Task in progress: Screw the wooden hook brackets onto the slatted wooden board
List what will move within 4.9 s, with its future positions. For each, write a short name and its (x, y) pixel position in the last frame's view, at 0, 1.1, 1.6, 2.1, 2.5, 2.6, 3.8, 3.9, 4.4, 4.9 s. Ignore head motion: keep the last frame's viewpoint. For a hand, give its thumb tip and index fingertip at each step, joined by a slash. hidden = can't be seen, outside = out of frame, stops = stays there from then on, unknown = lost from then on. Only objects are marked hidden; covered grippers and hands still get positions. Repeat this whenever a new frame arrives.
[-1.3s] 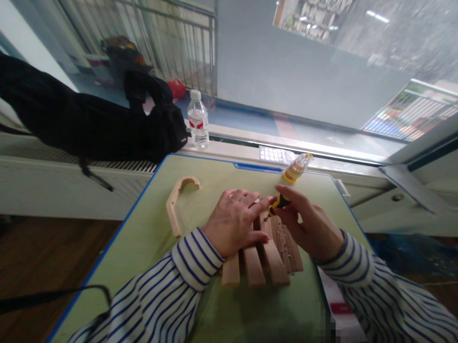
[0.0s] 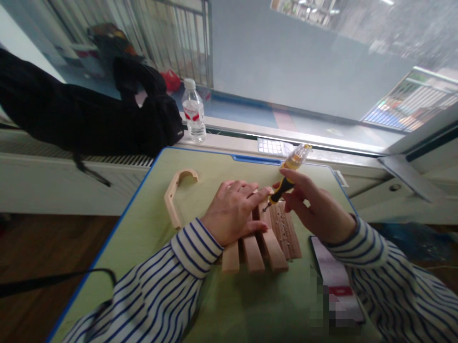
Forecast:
right hand: (290, 199)/(281, 173) (280, 201)/(277, 180) (280, 203)/(284, 177) (284, 204)/(282, 179) (281, 201)/(281, 179) (280, 202)/(281, 179) (281, 205)/(282, 181) (284, 204)/(284, 181) (280, 203)/(279, 183) (280, 202)/(285, 182)

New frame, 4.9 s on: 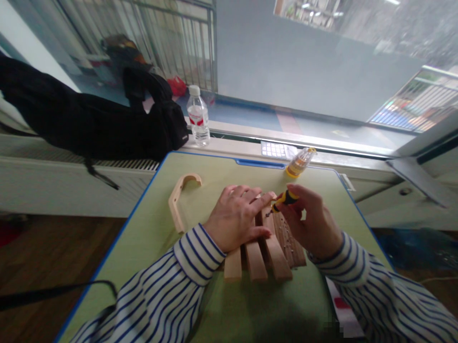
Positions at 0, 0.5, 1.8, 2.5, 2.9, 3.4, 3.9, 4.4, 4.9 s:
left hand: (273, 235)/(273, 198) (274, 236)/(272, 199) (274, 235)/(272, 199) (274, 235)/(275, 197) (273, 236)/(274, 196) (274, 234)/(274, 197) (274, 235)/(276, 196) (273, 234)/(273, 194) (284, 214)/(277, 203)
right hand: (283, 209)/(288, 189) (282, 214)/(287, 189) (283, 210)/(286, 187) (287, 215)/(293, 187) (287, 208)/(284, 184) (283, 207)/(284, 184) (283, 207)/(285, 185) (291, 209)/(284, 184) (298, 203)/(283, 182)

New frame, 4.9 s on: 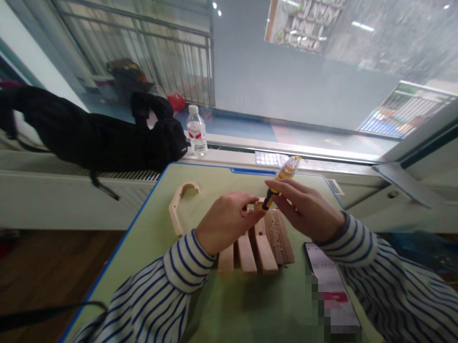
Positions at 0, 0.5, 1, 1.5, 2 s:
left hand: (267, 211)/(263, 204) (273, 209)/(270, 207) (274, 209)/(272, 207) (271, 207)/(269, 209) (270, 204)/(274, 204)
right hand: (278, 201)/(265, 185) (276, 199)/(264, 185) (275, 202)/(266, 191) stops

